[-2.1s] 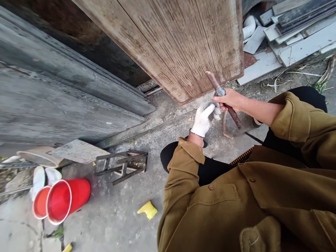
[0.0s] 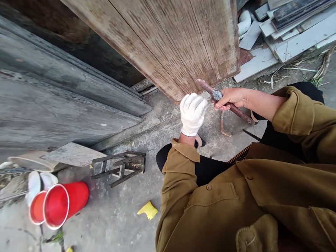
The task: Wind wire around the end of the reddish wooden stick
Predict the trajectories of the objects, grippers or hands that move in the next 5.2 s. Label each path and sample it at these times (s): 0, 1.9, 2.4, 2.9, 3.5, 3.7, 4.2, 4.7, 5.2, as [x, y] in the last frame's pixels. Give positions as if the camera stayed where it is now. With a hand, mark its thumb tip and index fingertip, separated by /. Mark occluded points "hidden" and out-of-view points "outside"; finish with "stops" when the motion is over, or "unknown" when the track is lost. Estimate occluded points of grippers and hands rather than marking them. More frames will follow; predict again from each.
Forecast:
reddish wooden stick with wire coil: [223, 101] [222, 91] [228, 85] [216, 93] [229, 97] [228, 90] [233, 112] [223, 90] [221, 86]
left hand: [206, 108]/[207, 102] [195, 99]/[202, 107] [195, 124]/[196, 123] [215, 103]/[207, 83] [209, 103]/[210, 104] [211, 106]/[211, 108] [218, 111]/[218, 113] [215, 98]/[215, 103] [210, 96]/[213, 97]
right hand: [213, 112]/[216, 103] [212, 102]/[215, 94] [219, 92]/[218, 88] [211, 100]/[209, 97] [225, 107]/[228, 103] [220, 97]/[227, 95] [238, 115]/[236, 113] [216, 93]/[223, 96] [214, 88]/[219, 87]

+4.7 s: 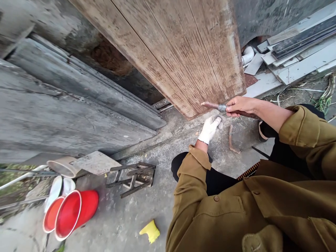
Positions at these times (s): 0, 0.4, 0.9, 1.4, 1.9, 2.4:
right hand: [224, 112]/[230, 114] [222, 109]/[226, 107] [220, 113]/[223, 111] [220, 111]/[223, 109] [220, 112]/[222, 111] [219, 115]/[222, 114]

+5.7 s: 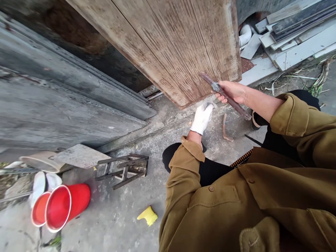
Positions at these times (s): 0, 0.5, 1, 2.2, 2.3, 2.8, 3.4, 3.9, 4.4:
reddish wooden stick with wire coil: [225, 95] [228, 97] [237, 112] [229, 80] [232, 76] [226, 88] [224, 92] [223, 89] [223, 87]
right hand: [213, 84]/[217, 91] [219, 100]/[217, 94] [238, 116]/[229, 114] [229, 74]/[222, 80] [232, 71]/[223, 77] [228, 82]/[219, 87] [224, 86]/[217, 91] [223, 83]/[217, 88] [220, 78]/[215, 85]

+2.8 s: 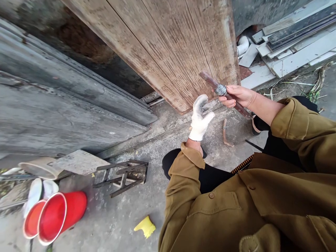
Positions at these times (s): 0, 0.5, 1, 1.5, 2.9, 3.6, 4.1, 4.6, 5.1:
reddish wooden stick with wire coil: [226, 94] [223, 99] [223, 96] [222, 94] [219, 100] [218, 99] [217, 101] [218, 100] [220, 100]
left hand: [215, 110]/[208, 99] [194, 103]/[202, 106] [188, 103]/[198, 107] [202, 110]/[207, 114] unknown
right hand: [227, 89]/[219, 93] [224, 93]/[217, 98] [223, 89]/[217, 94] [220, 85]/[215, 92] [212, 108]/[214, 97] [211, 110]/[213, 97] [211, 111]/[211, 99] [213, 110]/[213, 97] [214, 110]/[213, 98]

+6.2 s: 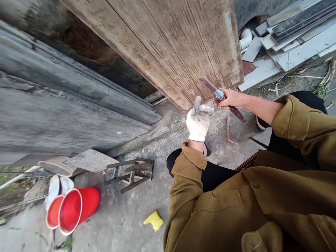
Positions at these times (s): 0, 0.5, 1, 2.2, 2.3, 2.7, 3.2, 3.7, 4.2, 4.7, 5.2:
reddish wooden stick with wire coil: [223, 99] [225, 100] [227, 99] [225, 86] [223, 87] [223, 89] [222, 96] [226, 96] [226, 95] [228, 100] [227, 102]
left hand: [195, 105]/[202, 101] [197, 103]/[201, 97] [202, 105]/[205, 105] [196, 99]/[198, 100] [210, 102]/[212, 105] [216, 106]/[220, 111] [216, 109]/[219, 112] [219, 106]/[222, 110] [218, 107]/[218, 106] [215, 107]/[217, 105] [217, 110]/[217, 110]
right hand: [219, 109]/[216, 97] [217, 109]/[216, 103] [216, 105]/[219, 99] [217, 102]/[217, 92] [215, 103]/[215, 93] [215, 103]/[215, 95] [213, 109]/[214, 102] [216, 109]/[217, 101] [217, 103]/[220, 97] [216, 105]/[221, 98] [214, 107]/[221, 100]

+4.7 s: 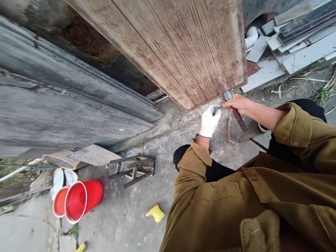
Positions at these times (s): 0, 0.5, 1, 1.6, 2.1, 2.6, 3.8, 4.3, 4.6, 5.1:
reddish wooden stick with wire coil: [232, 104] [231, 106] [235, 102] [236, 99] [244, 104] [248, 126] [240, 93] [243, 89] [241, 90] [238, 99]
left hand: [219, 110]/[221, 109] [220, 113]/[220, 113] [219, 113]/[220, 112] [218, 116]/[220, 114] [221, 118]/[224, 117] [226, 122]/[231, 121] [222, 109]/[226, 113] [222, 117]/[224, 120] [222, 120]/[226, 121] [226, 122]/[230, 123]
right hand: [220, 109]/[225, 102] [218, 111]/[225, 104] [221, 100]/[224, 98] [228, 98]/[231, 99] [234, 109]/[233, 107] [233, 119]/[237, 116] [232, 87]/[231, 91] [234, 83]/[233, 86] [233, 87]/[234, 89] [231, 101]/[231, 100]

